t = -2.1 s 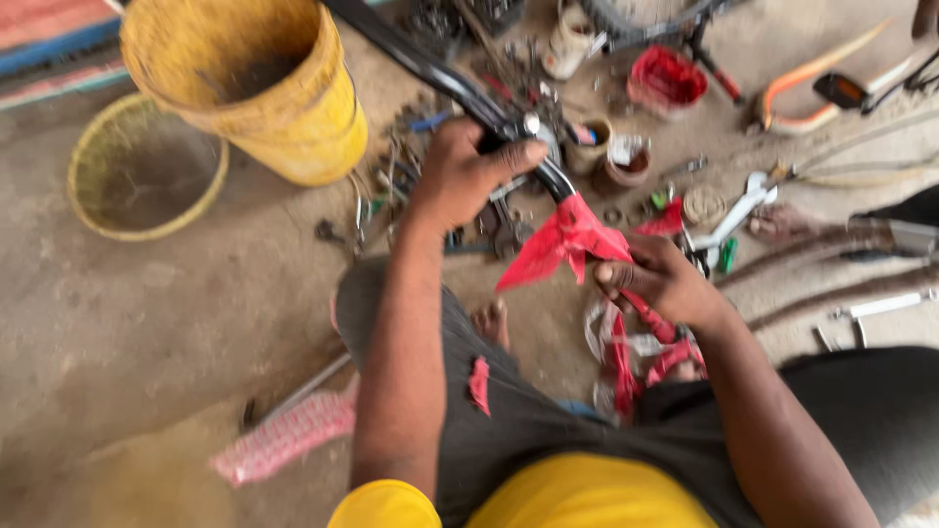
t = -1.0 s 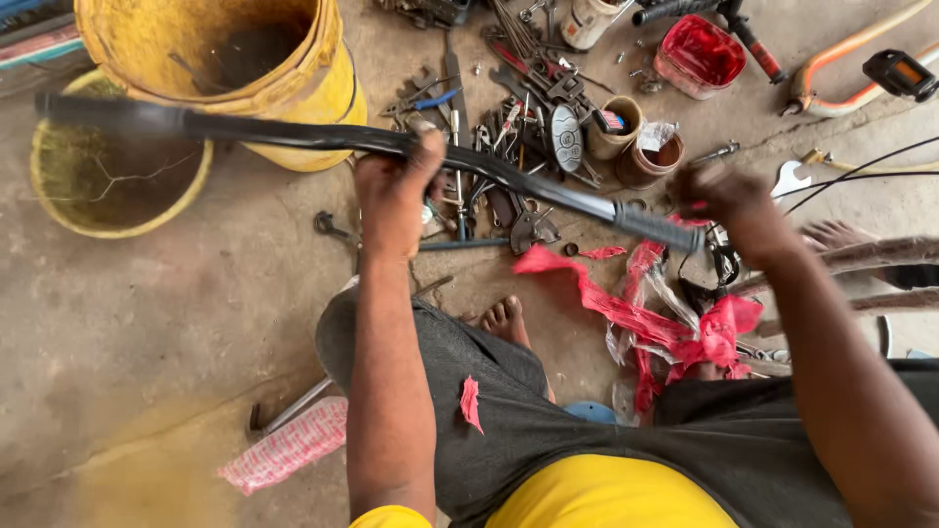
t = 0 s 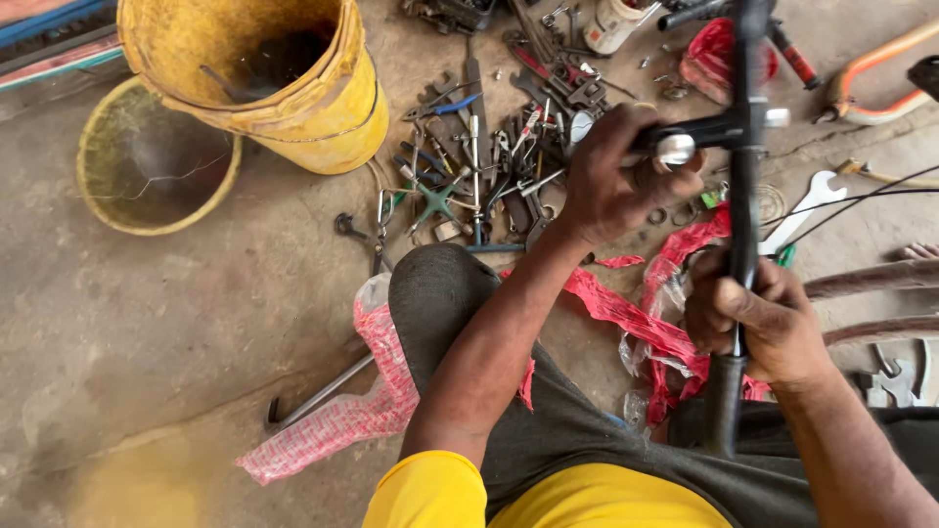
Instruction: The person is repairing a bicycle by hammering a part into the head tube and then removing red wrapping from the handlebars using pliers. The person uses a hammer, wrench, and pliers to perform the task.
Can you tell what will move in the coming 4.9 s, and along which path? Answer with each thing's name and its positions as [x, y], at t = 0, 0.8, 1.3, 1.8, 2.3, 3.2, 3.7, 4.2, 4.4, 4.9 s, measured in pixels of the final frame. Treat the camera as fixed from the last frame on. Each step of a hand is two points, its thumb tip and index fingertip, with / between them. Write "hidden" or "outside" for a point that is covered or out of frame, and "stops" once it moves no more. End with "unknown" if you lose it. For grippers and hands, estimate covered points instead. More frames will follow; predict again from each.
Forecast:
black bicycle handlebar with stem: [745, 129] [658, 205] [647, 228] [639, 224] [643, 226] [738, 295] [742, 300] [717, 264] [692, 274] [660, 271]
long red plastic wrapping strip: [631, 317] [631, 317] [631, 317] [631, 317] [631, 317] [663, 362] stops
silver ring wrench: outside outside outside outside outside outside outside outside outside [927, 360]
left hand: [672, 172]/[660, 135] [650, 166]/[650, 214] [651, 183]/[661, 222] [633, 181]/[645, 215] [632, 203]/[631, 236] [781, 301]/[752, 299] [770, 308]/[747, 306] [741, 279]/[726, 274] [722, 280]/[707, 272] [703, 276]/[672, 277]
right hand: [725, 289]/[697, 282] [779, 267]/[823, 226] [745, 269]/[766, 250] [755, 261]/[757, 258] [699, 260]/[721, 225] [752, 392]/[756, 374] outside [886, 362]/[904, 362] [892, 355]/[905, 358] [852, 386]/[842, 391]

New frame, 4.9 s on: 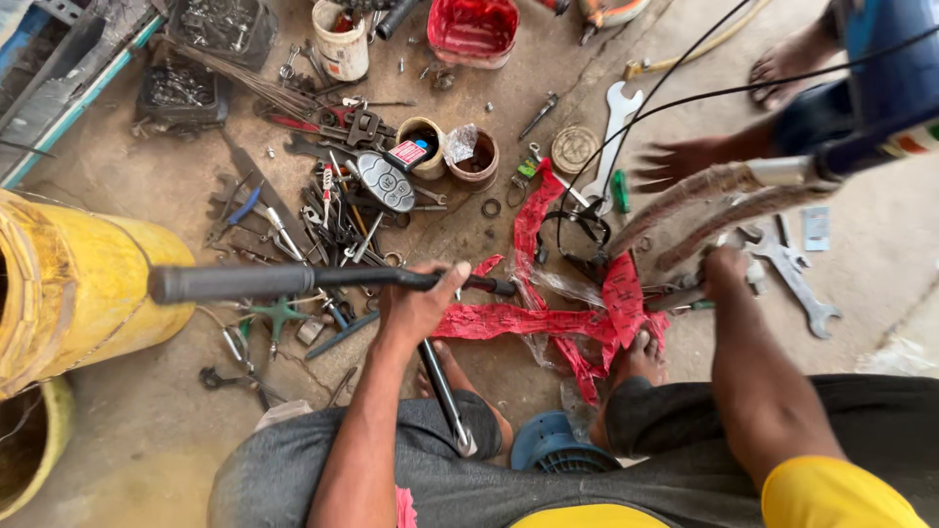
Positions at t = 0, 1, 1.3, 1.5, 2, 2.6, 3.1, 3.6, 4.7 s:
black bicycle handlebar with stem: [433, 282] [436, 267] [440, 268] [429, 272] [448, 282] [441, 279] [440, 274] [450, 280] [450, 269]
silver ring wrench: [726, 198] [527, 297] [518, 268] [511, 271] [520, 300] [529, 275] [494, 304] [560, 281] [522, 275]
left hand: [467, 266]/[456, 272] [446, 248]/[435, 279] [454, 254]/[439, 284] [441, 259]/[428, 291] [465, 265]/[448, 281] [461, 264]/[432, 295] [457, 256]/[436, 285] [466, 260]/[436, 290] [460, 254]/[437, 283]
right hand: [712, 228]/[708, 236] [532, 302]/[544, 295] [516, 278]/[531, 269] [516, 279]/[531, 271] [521, 305]/[532, 300] [515, 288]/[529, 277] [483, 299]/[497, 300] [489, 295]/[510, 284] [478, 277]/[495, 276]

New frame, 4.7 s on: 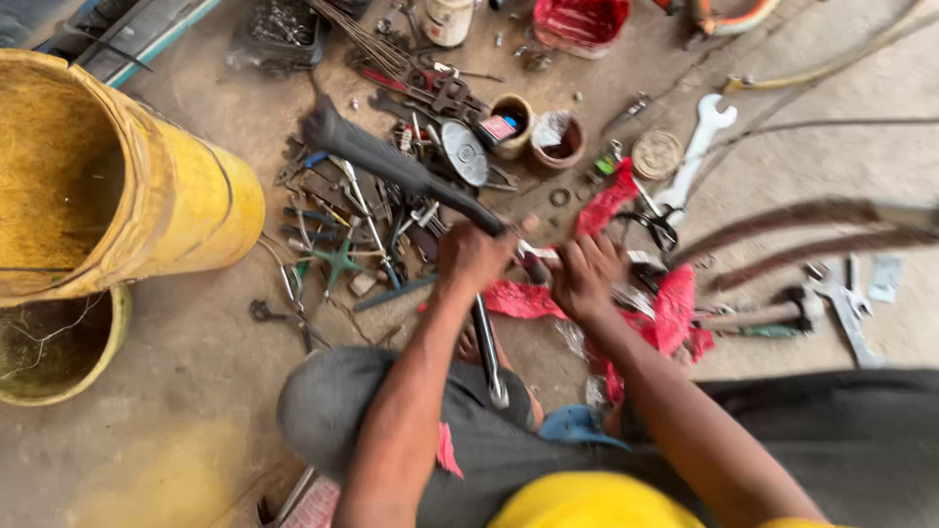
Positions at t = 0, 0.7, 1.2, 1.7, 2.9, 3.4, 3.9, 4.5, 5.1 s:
black bicycle handlebar with stem: [514, 242] [528, 256] [490, 242] [523, 263] [493, 224] [525, 243] [594, 321] [516, 280] [553, 321]
silver ring wrench: [590, 257] [583, 273] [566, 284] [555, 302] [558, 250] [575, 328] [596, 429] hidden hidden
left hand: [528, 228]/[496, 254] [554, 249]/[514, 269] [512, 231]/[494, 252] [551, 259]/[506, 277] [515, 221]/[493, 236] [550, 248]/[526, 245] [639, 344]/[614, 313] [249, 179]/[262, 180] [406, 266]/[440, 268]
right hand: [546, 252]/[562, 253] [580, 285]/[592, 274] [580, 284]/[571, 267] [544, 316]/[547, 299] [568, 265]/[569, 249] [597, 317]/[610, 286] [595, 352]/[591, 302] [518, 337]/[510, 328] [568, 319]/[542, 335]

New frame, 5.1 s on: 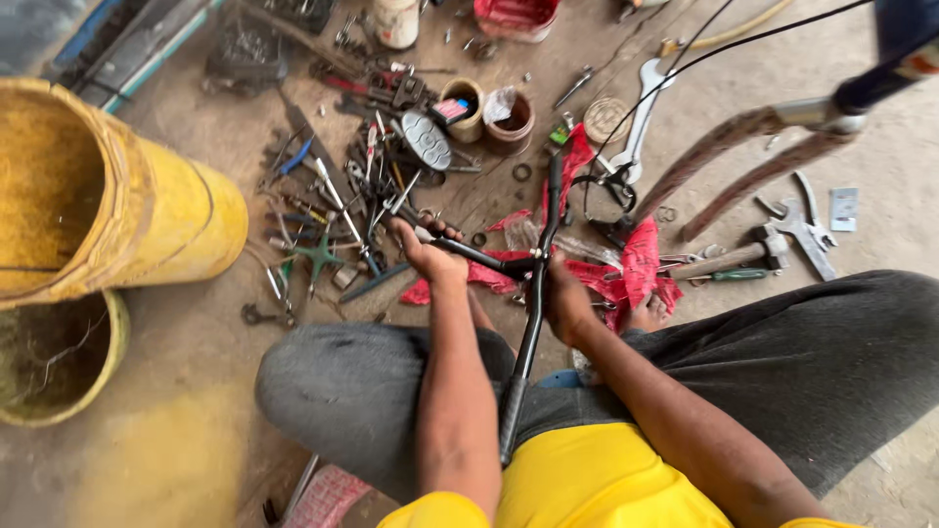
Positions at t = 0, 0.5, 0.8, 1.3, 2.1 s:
right hand: [555, 257]/[533, 277] [537, 269]/[526, 269] [539, 268]/[528, 271] [534, 281]/[525, 271] [534, 285]/[527, 272]

